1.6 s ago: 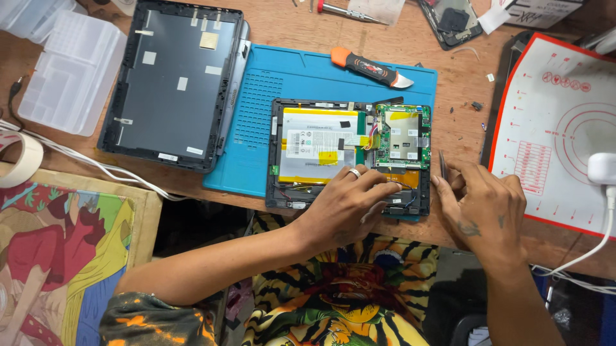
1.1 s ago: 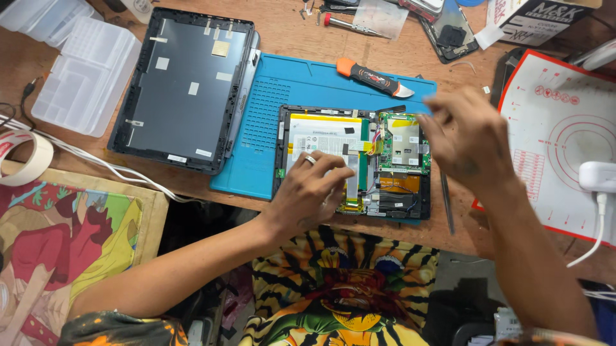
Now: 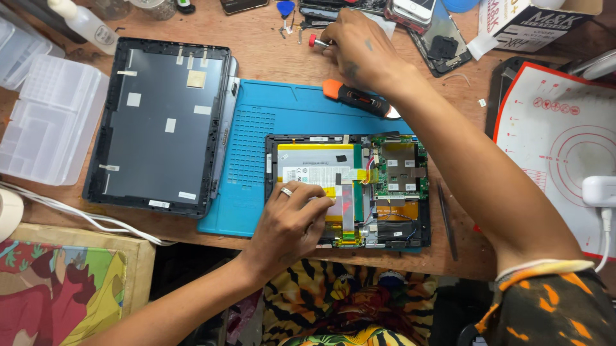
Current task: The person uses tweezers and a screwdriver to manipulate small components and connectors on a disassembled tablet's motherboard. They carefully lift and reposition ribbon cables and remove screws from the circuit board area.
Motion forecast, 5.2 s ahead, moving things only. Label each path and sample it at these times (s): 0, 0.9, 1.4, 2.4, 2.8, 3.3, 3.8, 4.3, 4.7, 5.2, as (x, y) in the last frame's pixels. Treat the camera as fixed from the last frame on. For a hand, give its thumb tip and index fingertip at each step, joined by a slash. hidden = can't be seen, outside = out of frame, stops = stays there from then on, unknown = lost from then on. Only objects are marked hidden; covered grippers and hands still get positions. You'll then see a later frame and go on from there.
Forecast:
red-capped precision screwdriver: (327, 43) (470, 132) (460, 131) (455, 134) (461, 130) (459, 129) (467, 139) stops
orange and black pry knife: (361, 100) (361, 100) (361, 100) (361, 100) (361, 100) (361, 100) (361, 100) (361, 100) (374, 99) (389, 86)
left hand: (322, 213)/(326, 203) (328, 207)/(332, 195) (325, 208)/(330, 194) (325, 209)/(331, 194) (325, 208)/(332, 195) (327, 207)/(330, 195) (327, 211)/(332, 197) (355, 149)/(364, 138) (370, 102)/(371, 92) (391, 102)/(393, 93)
right hand: (329, 51)/(327, 39) (456, 133)/(481, 104) (448, 128)/(470, 104) (437, 144)/(466, 112) (444, 139)/(469, 109) (456, 135)/(469, 108) (456, 134)/(471, 113) (455, 134)/(473, 113) (456, 133)/(478, 107) (446, 141)/(469, 116)

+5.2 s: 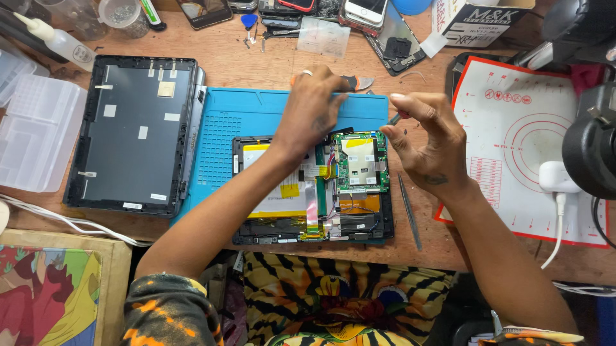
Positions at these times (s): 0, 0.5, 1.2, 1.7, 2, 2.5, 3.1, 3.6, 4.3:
red-capped precision screwdriver: (397, 117) (401, 122) (400, 118) (424, 105) (423, 108) (410, 125) (396, 138) stops
orange and black pry knife: (339, 84) (330, 75) stops
left hand: (344, 98)/(345, 90) (346, 103)/(352, 98) (379, 141)/(377, 136) (380, 130)/(373, 129) (324, 104)/(320, 103) (319, 99)/(321, 95) (325, 161)/(330, 140) (318, 175)/(320, 158) (320, 183)/(318, 162)
right hand: (388, 125)/(400, 97) (396, 119)/(405, 95) (398, 118)/(408, 89) (424, 106)/(445, 83) (423, 109)/(443, 86) (407, 124)/(419, 99) (394, 131)/(396, 111) (396, 132)/(399, 110) (392, 136)/(404, 119)

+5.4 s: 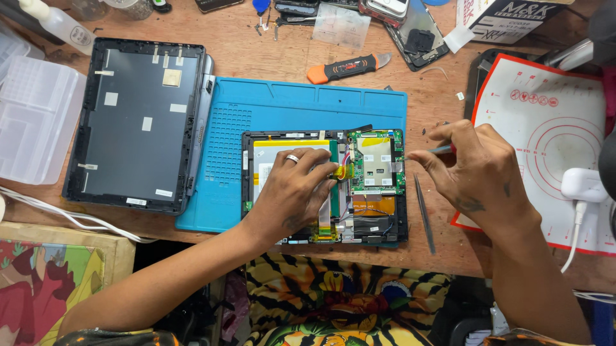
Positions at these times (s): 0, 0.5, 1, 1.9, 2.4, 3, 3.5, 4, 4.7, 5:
red-capped precision screwdriver: (435, 151) (426, 155) (443, 152) (444, 155) (461, 145) (471, 139) (467, 134) (467, 184) (443, 193) (440, 190)
left hand: (332, 185)/(333, 168) (330, 183)/(332, 167) (387, 161)/(388, 156) (398, 160)/(395, 158) (385, 156)/(393, 149) (375, 120)/(374, 120) (331, 86)/(331, 91) (350, 134)/(354, 125) (352, 178)/(350, 152) (350, 179)/(349, 152)
right hand: (409, 162)/(433, 133) (418, 162)/(428, 131) (418, 159)/(441, 127) (435, 163)/(438, 136) (446, 151)/(461, 125) (459, 139)/(478, 116) (456, 137)/(476, 117) (453, 181)/(471, 158) (430, 194)/(438, 174) (429, 187)/(442, 168)

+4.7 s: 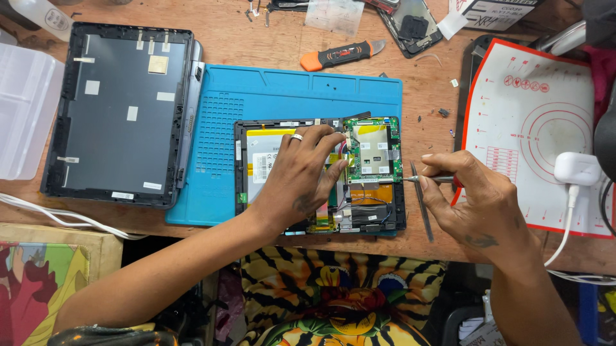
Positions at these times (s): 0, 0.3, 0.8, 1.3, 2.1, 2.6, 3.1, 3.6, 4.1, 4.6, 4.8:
red-capped precision screwdriver: (435, 179) (432, 176) (427, 170) (431, 172) (426, 177) (424, 181) (423, 179) (440, 173) (481, 151) (452, 162) (413, 173)
left hand: (343, 165)/(341, 138) (341, 166)/(340, 138) (339, 168)/(337, 140) (340, 169)/(339, 140) (340, 170)/(339, 142) (343, 167)/(351, 144) (369, 182)/(384, 167) (395, 179)/(392, 171) (330, 85)/(332, 82) (319, 105)/(331, 88) (330, 152)/(340, 134)
right hand: (422, 180)/(430, 159) (421, 173)/(434, 153) (405, 170)/(426, 161) (407, 174)/(422, 152) (418, 187)/(423, 153) (414, 189)/(414, 154) (418, 192)/(414, 155) (429, 180)/(439, 147) (470, 150)/(504, 128) (435, 162)/(460, 134) (399, 182)/(407, 149)

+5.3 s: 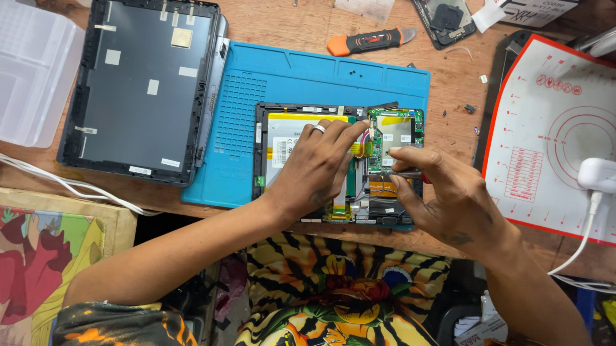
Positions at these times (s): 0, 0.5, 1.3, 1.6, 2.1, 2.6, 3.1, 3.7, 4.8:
red-capped precision screwdriver: (409, 173) (399, 174) (390, 174) (393, 174) (399, 168) (392, 171) (397, 168) (392, 178) (460, 158)
left hand: (346, 157)/(364, 122) (337, 165)/(362, 122) (352, 172)/(356, 163) (352, 177)/(361, 161) (350, 178)/(364, 158) (350, 180)/(363, 161) (352, 179)/(363, 163) (348, 176)/(360, 162) (357, 122)/(356, 122)
right hand: (394, 181)/(398, 150) (379, 180)/(396, 155) (386, 189)/(386, 152) (389, 188)/(387, 149) (384, 176)/(391, 133) (391, 188)/(383, 149) (387, 177)/(391, 138) (390, 191)/(380, 157) (443, 161)/(475, 132)

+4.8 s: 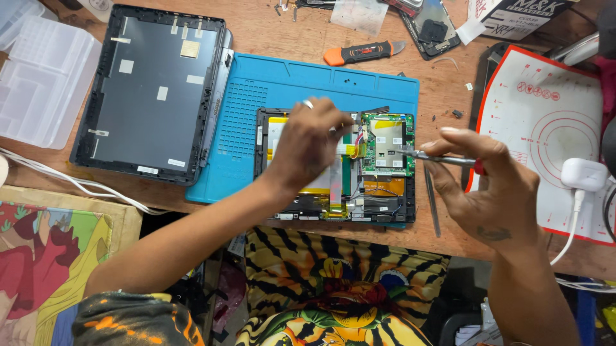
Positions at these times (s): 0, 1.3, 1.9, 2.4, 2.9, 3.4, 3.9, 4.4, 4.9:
red-capped precision screwdriver: (441, 159) (464, 142) (429, 137) (427, 136) (424, 135) (424, 138) (425, 141) (429, 142) (437, 137)
left hand: (348, 129)/(347, 130) (355, 146)/(355, 122) (339, 149)/(349, 121) (336, 149)/(348, 121) (337, 151)/(347, 123) (340, 152)/(348, 124) (360, 166)/(354, 137) (354, 160)/(352, 129) (361, 128)/(364, 94)
right hand: (427, 162)/(453, 134) (455, 154)/(461, 110) (405, 189)/(403, 112) (406, 186)/(403, 117) (409, 184)/(408, 120) (410, 183)/(406, 120) (406, 183)/(404, 117) (403, 184)/(405, 116) (416, 152)/(422, 124)

